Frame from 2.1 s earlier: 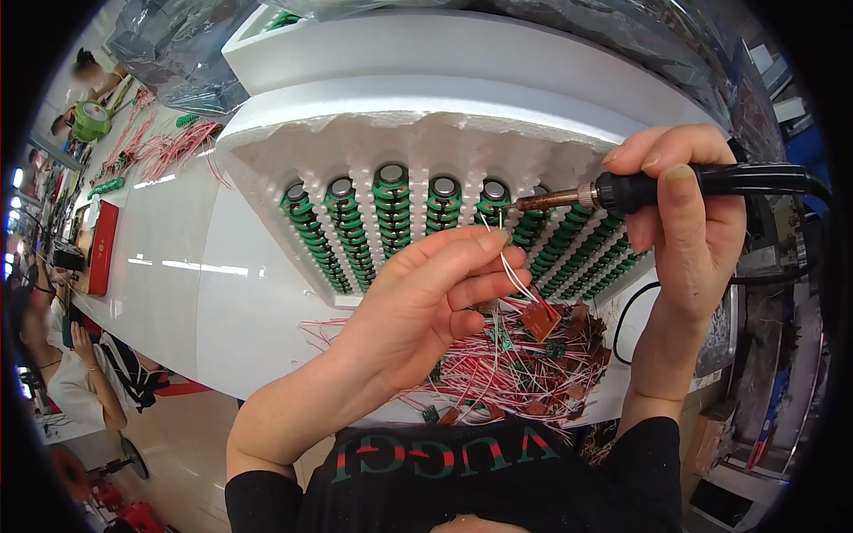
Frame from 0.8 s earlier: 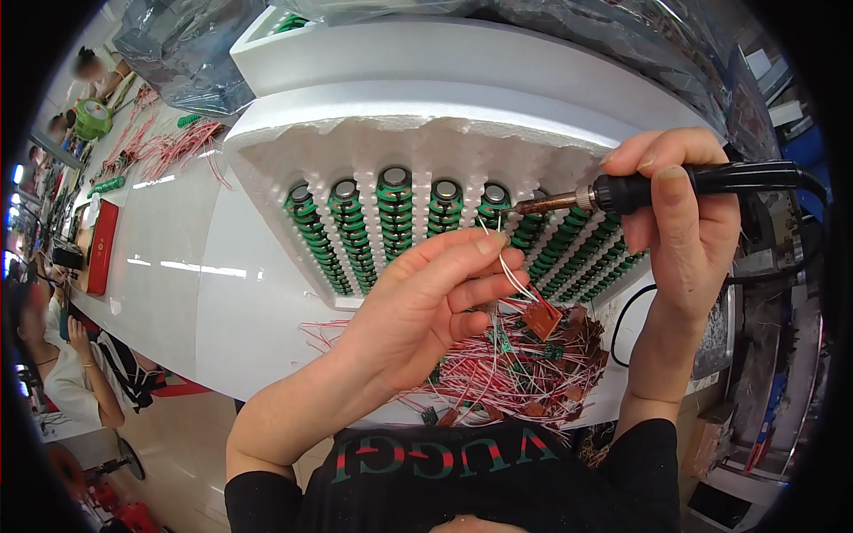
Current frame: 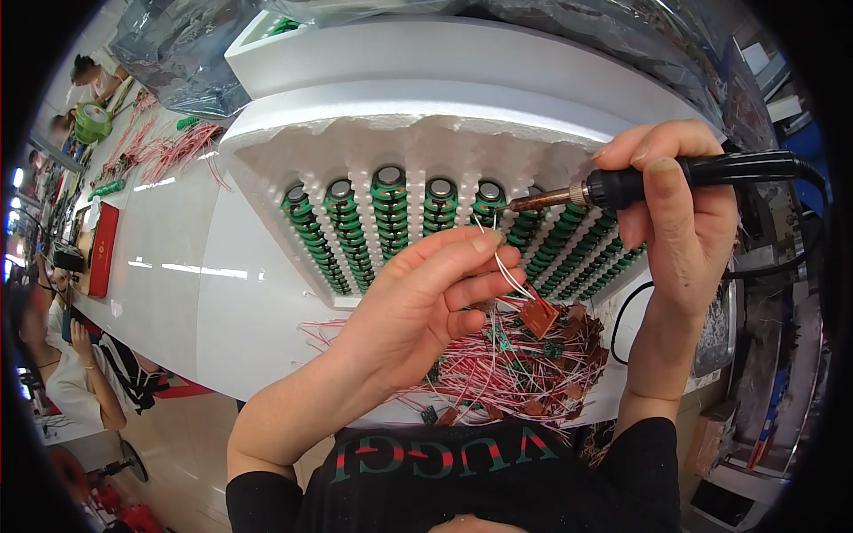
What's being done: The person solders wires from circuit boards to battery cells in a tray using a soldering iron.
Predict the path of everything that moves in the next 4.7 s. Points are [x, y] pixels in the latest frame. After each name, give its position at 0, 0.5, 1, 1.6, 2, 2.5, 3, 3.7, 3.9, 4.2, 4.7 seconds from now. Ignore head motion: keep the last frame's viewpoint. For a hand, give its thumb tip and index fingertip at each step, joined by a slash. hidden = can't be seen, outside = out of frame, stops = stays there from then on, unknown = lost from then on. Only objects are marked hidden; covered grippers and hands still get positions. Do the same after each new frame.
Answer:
black-handled soldering iron: [626, 185] [628, 185] [629, 185] [628, 186] [629, 186] [628, 185] [635, 185] [646, 186] [651, 190] [644, 177] [618, 170]
small circuit board with red and white wires: [539, 315] [540, 315] [542, 312] [540, 312] [542, 310] [541, 310] [541, 308] [545, 304] [515, 313] [535, 316] [530, 316]

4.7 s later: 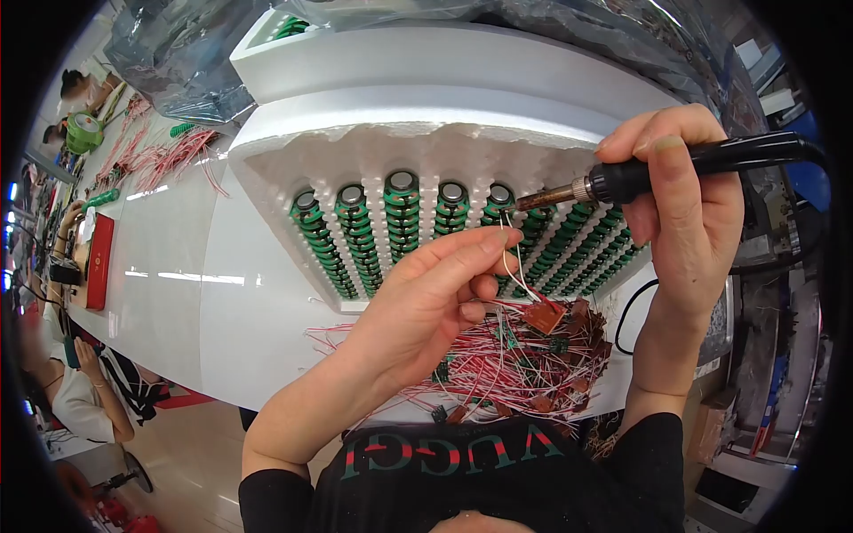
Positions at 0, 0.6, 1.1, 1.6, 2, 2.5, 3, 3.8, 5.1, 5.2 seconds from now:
black-handled soldering iron: [629, 179] [620, 177] [618, 174] [620, 172] [619, 174] [618, 174] [618, 174] hidden [720, 219] [721, 222]
round green cell with metal cap: [500, 197] [500, 197] [500, 197] [500, 197] [500, 197] [500, 197] [500, 197] [500, 197] [505, 204] [510, 216]
right hand: [670, 137]/[643, 145] [655, 130]/[631, 141] [652, 130]/[628, 141] stops

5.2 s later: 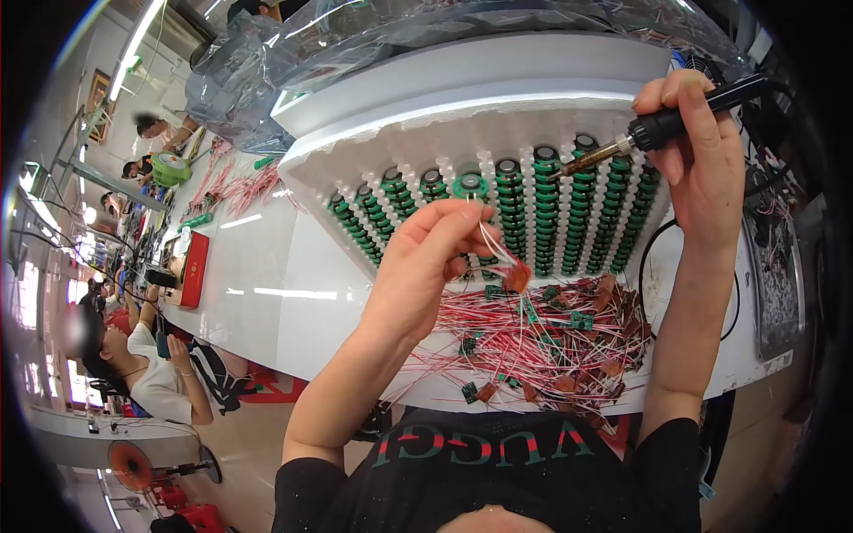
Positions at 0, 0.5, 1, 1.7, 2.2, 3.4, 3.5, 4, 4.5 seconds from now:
black-handled soldering iron: [662, 127] [664, 127] [663, 128] [662, 128] [664, 131] [714, 172] [710, 168] [690, 166] [565, 267]
small circuit board with red and white wires: [517, 277] hidden hidden hidden [245, 387] [318, 280] stops
round green cell with metal cap: [469, 185] [486, 251] [479, 247] [477, 244] [258, 287] [309, 245] stops
small circuit board with red and white wires: hidden [514, 282] [514, 282] [514, 282] [514, 282] [514, 282] [514, 282] [515, 293] [464, 295]
left hand: [469, 211]/[483, 214] [480, 291]/[487, 292] [475, 284]/[485, 286] [468, 276]/[484, 280] [242, 317]/[254, 326] [397, 305]/[396, 300] [449, 304]/[446, 298] [506, 313]/[503, 299] [421, 322]/[421, 291]

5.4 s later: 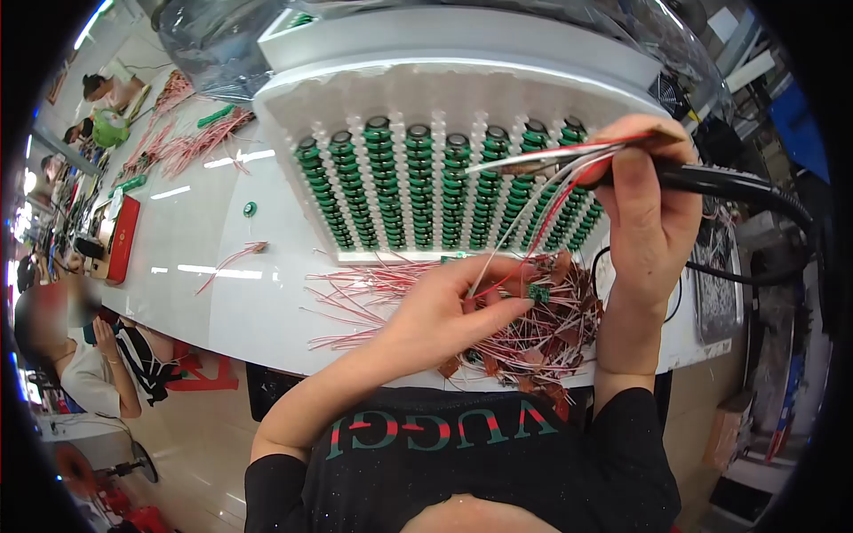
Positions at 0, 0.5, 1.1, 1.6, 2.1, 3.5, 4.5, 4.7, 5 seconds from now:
black-handled soldering iron: [626, 171] [633, 154] [602, 192] [565, 217] [473, 258] [401, 337] [402, 325] [401, 322] [398, 318]
small circuit board with red and white wires: [658, 139] [675, 109] [546, 171] [511, 199] [421, 240] [383, 304] [387, 283] [382, 283] [382, 279]
left hand: [516, 306]/[519, 274] [491, 260]/[499, 256] [240, 182]/[192, 123] [455, 237]/[459, 196] [373, 274]/[372, 231] [345, 284]/[363, 282] [343, 269]/[356, 276] [333, 272]/[344, 269] [340, 272]/[343, 262]
right hand: [625, 155]/[611, 131] [664, 133]/[643, 119] [543, 190]/[541, 179] [504, 221]/[508, 206] [424, 255]/[420, 238] [397, 303]/[368, 279] [396, 285]/[371, 262] stops

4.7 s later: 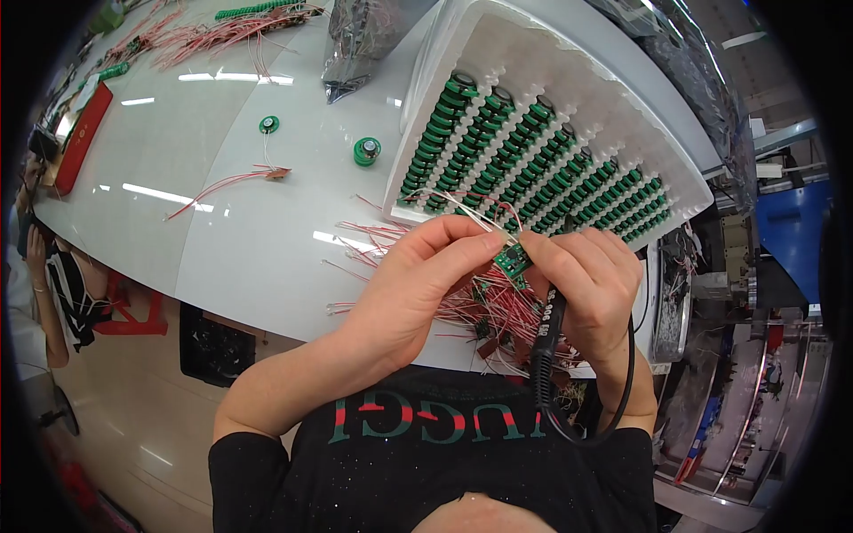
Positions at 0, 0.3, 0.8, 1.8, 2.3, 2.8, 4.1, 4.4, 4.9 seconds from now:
black-handled soldering iron: [552, 306] [551, 302] [610, 311] [637, 257] [627, 273] [711, 216] [671, 113] [668, 105] [671, 117]
small circuit board with red and white wires: [512, 260] [510, 256] [501, 288] [527, 311] [505, 337] [547, 253] [572, 204] stops
left hand: [491, 238]/[493, 237] [491, 240]/[488, 229] [496, 255]/[495, 241] [539, 257]/[540, 246] [516, 281]/[521, 270] [535, 196]/[531, 191] [553, 132]/[552, 144] unknown
right hand: [542, 267]/[537, 240] [540, 267]/[536, 244] [551, 287]/[565, 255] [579, 253]/[579, 241] [573, 274]/[567, 258] [742, 231]/[723, 223] [694, 97]/[677, 101] [686, 89]/[674, 94] [694, 104]/[681, 105]

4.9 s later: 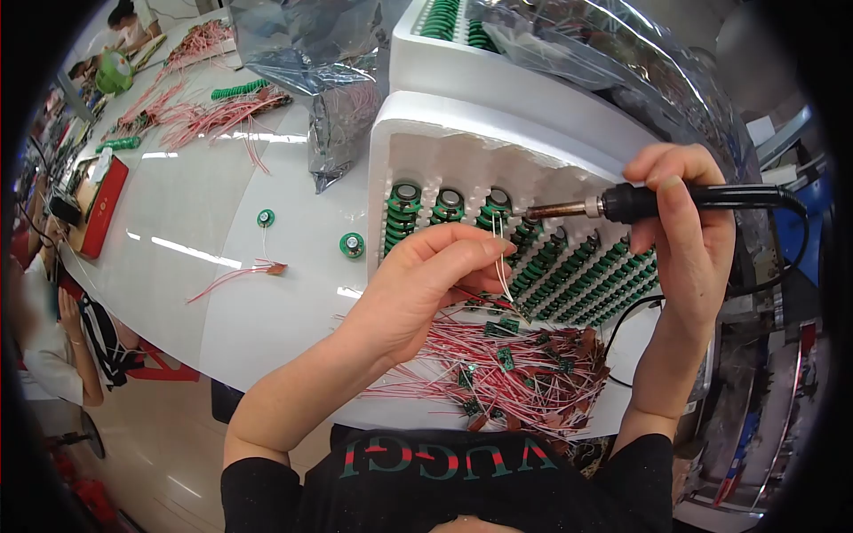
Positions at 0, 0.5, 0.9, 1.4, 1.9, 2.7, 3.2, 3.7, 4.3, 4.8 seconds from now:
right hand: [669, 178]/[653, 180] [659, 176]/[652, 176] stops

